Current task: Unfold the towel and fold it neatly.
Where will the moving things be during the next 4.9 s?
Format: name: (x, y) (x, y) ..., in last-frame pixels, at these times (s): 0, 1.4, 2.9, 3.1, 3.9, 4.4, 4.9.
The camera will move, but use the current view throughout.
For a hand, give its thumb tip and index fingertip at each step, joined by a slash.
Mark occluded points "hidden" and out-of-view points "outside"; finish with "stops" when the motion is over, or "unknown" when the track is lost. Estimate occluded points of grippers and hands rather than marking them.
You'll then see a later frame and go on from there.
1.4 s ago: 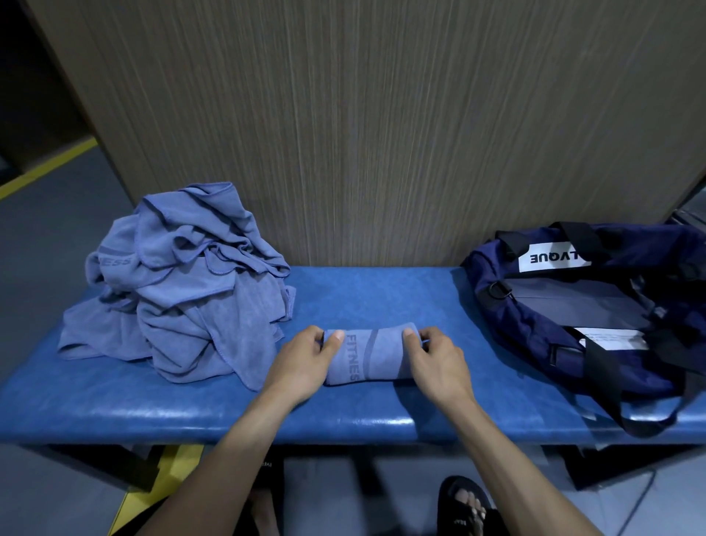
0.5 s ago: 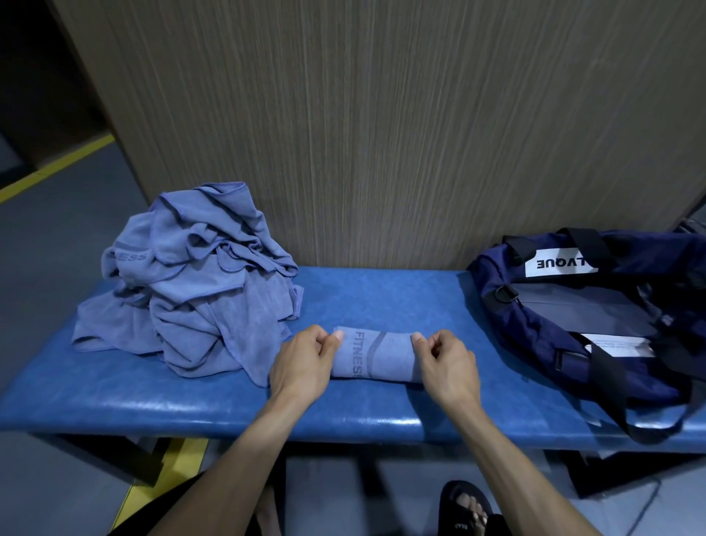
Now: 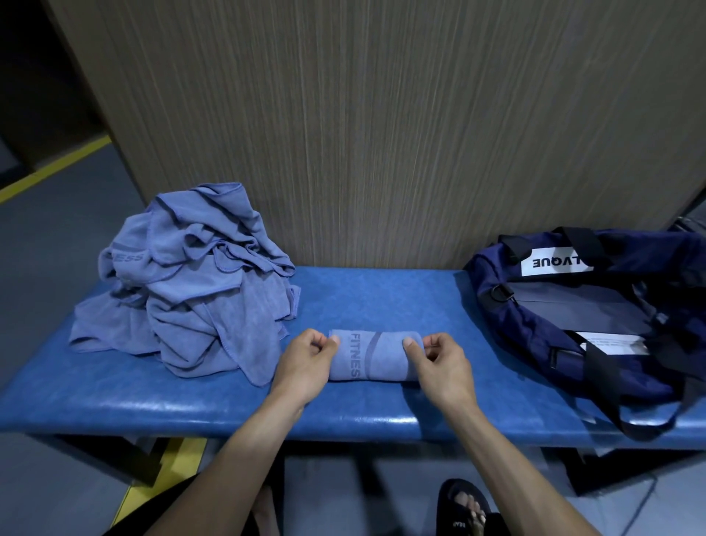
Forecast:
blue fitness towel: (374, 356) (380, 344) (458, 339) (442, 344) (395, 314) (416, 272) (424, 258)
left hand: (336, 334)/(327, 352) (380, 359)/(378, 344) (454, 302)/(440, 279) (442, 311)/(441, 292) (382, 263)/(385, 281) (399, 274)/(390, 264) (401, 257)/(388, 269)
right hand: (409, 341)/(420, 350) (410, 354)/(417, 367) (463, 333)/(466, 340) (446, 339)/(452, 341) (406, 301)/(407, 307) (443, 271)/(438, 277) (452, 262)/(455, 266)

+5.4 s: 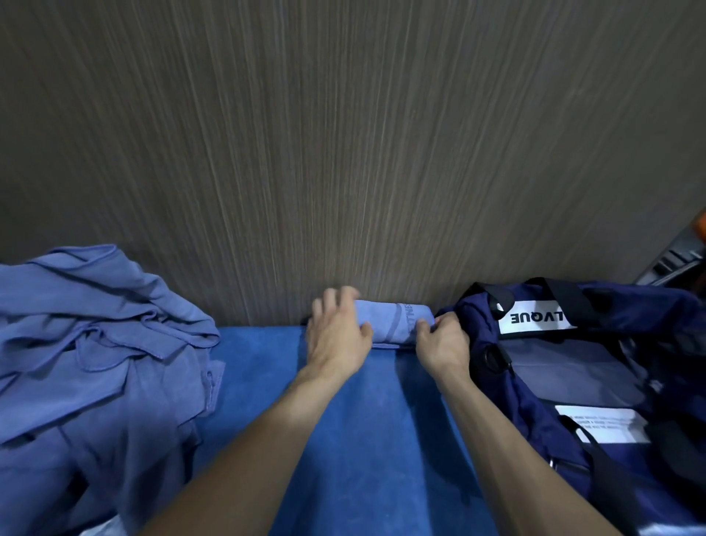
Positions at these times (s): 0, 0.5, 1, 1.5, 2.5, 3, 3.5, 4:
blue fitness towel: (388, 324) (391, 327) (386, 329) (386, 334) (383, 324) (408, 318) stops
blue fitness towel: (83, 306) (83, 306) (83, 306) (83, 306) (83, 306) (83, 306) (105, 306) outside
left hand: (363, 320)/(354, 300) (373, 344)/(394, 324) (359, 308)/(349, 323) (358, 323)/(341, 336) (365, 364)/(368, 326) (254, 333)/(265, 317) (54, 244)/(42, 258) outside
right hand: (426, 320)/(433, 329) (419, 318)/(429, 333) (420, 316)/(429, 328) (429, 322)/(433, 334) (386, 354)/(392, 324) (304, 352)/(307, 306) (167, 373)/(184, 322) outside/(139, 274)

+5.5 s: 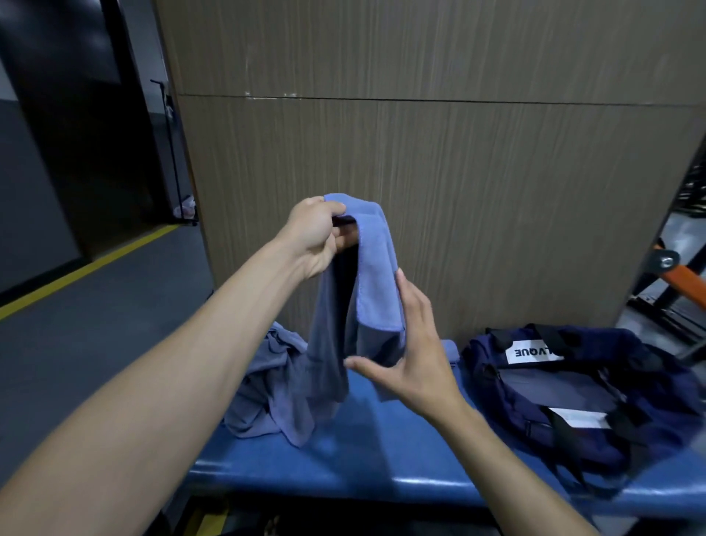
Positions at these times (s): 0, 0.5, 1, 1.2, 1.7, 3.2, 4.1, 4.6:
blue fitness towel: (355, 304) (391, 331) (409, 386) (388, 371) (365, 347) (378, 457) (374, 465) (379, 300)
left hand: (344, 215)/(349, 206) (339, 276)/(345, 289) (387, 297)/(381, 307) (355, 263)/(359, 266) (337, 228)/(337, 241) (300, 406)/(289, 418) (331, 412)/(314, 425) (331, 261)/(323, 261)
right hand: (354, 359)/(387, 283) (440, 242)/(448, 269) (387, 273)/(404, 293) (413, 318)/(433, 327) (449, 308)/(441, 312) (431, 393)/(440, 403) (388, 414)/(393, 417) (426, 257)/(419, 259)

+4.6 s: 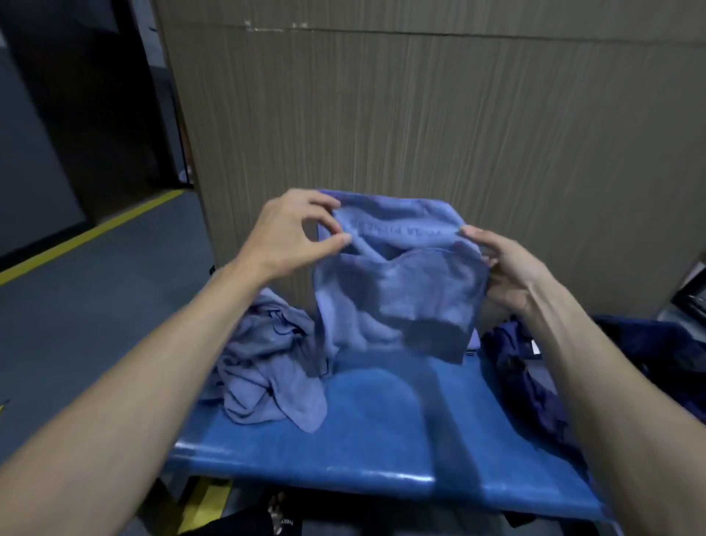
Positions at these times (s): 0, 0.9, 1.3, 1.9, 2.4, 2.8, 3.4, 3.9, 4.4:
blue fitness towel: (399, 282) (390, 466) (394, 438) (395, 408) (396, 415) (398, 437) (402, 434) (403, 448) (385, 450)
left hand: (348, 236)/(337, 236) (279, 526)/(315, 502) (322, 400)/(340, 391) (344, 333)/(344, 342) (374, 372)/(370, 369) (348, 435)/(353, 429) (344, 421)/(339, 409) (356, 431)/(345, 437) (353, 432)/(338, 437)
right hand: (461, 234)/(452, 237) (438, 497)/(449, 527) (436, 459)/(427, 448) (443, 364)/(456, 365) (432, 369)/(444, 372) (432, 416)/(434, 412) (459, 377)/(443, 375) (448, 390)/(454, 400) (414, 389)/(417, 391)

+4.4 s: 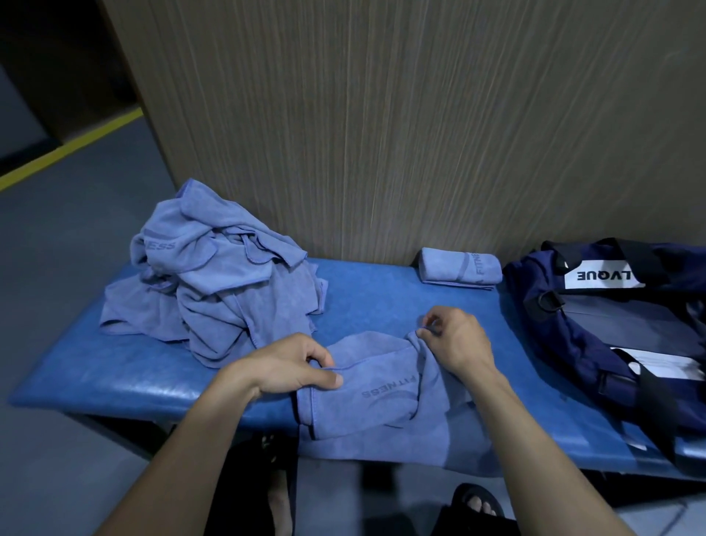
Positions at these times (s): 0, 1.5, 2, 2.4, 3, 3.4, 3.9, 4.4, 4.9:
blue fitness towel: (386, 400) (398, 380) (401, 379) (400, 371) (390, 360) (389, 364) (427, 368) (436, 369) (436, 370)
left hand: (347, 382)/(329, 387) (328, 296)/(337, 296) (324, 300)/(323, 296) (302, 274)/(305, 275) (290, 257)/(287, 251) (286, 263)/(287, 261) (315, 289)/(327, 272) (322, 302)/(331, 302) (317, 286)/(316, 280)
right hand: (422, 329)/(426, 331) (475, 287)/(474, 294) (491, 285)/(491, 289) (507, 281)/(511, 286) (533, 280)/(526, 266) (524, 280)/(527, 286) (553, 262)/(555, 267) (553, 267)/(557, 270) (575, 264)/(569, 251)

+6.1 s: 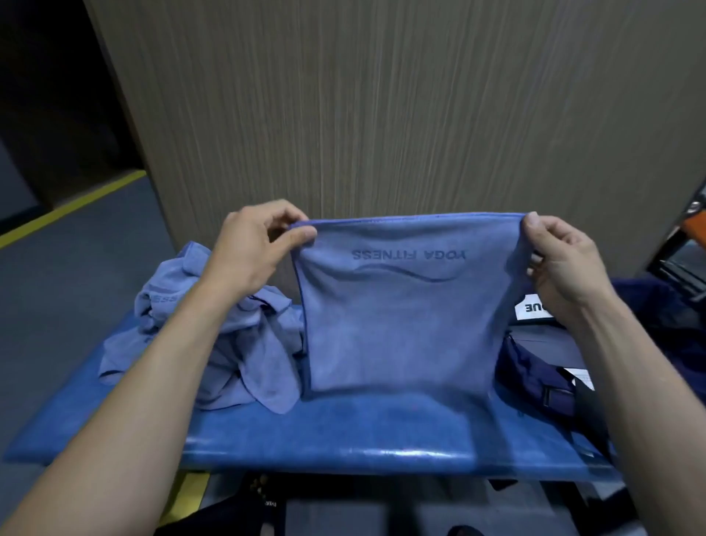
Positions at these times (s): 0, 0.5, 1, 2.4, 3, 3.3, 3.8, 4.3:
blue fitness towel: (406, 306) (384, 404) (381, 399) (374, 390) (389, 384) (390, 378) (389, 370) (393, 380)
left hand: (311, 230)/(308, 231) (302, 413)/(300, 421) (307, 360)/(299, 374) (306, 352)/(303, 355) (318, 369)/(312, 365) (322, 345)/(326, 344) (298, 380)/(310, 381) (371, 376)/(378, 364)
right hand: (527, 211)/(529, 231) (486, 421)/(494, 428) (464, 367)/(467, 380) (435, 357)/(443, 360) (458, 340)/(452, 332) (473, 345)/(465, 339) (485, 391)/(471, 387) (418, 372)/(418, 357)

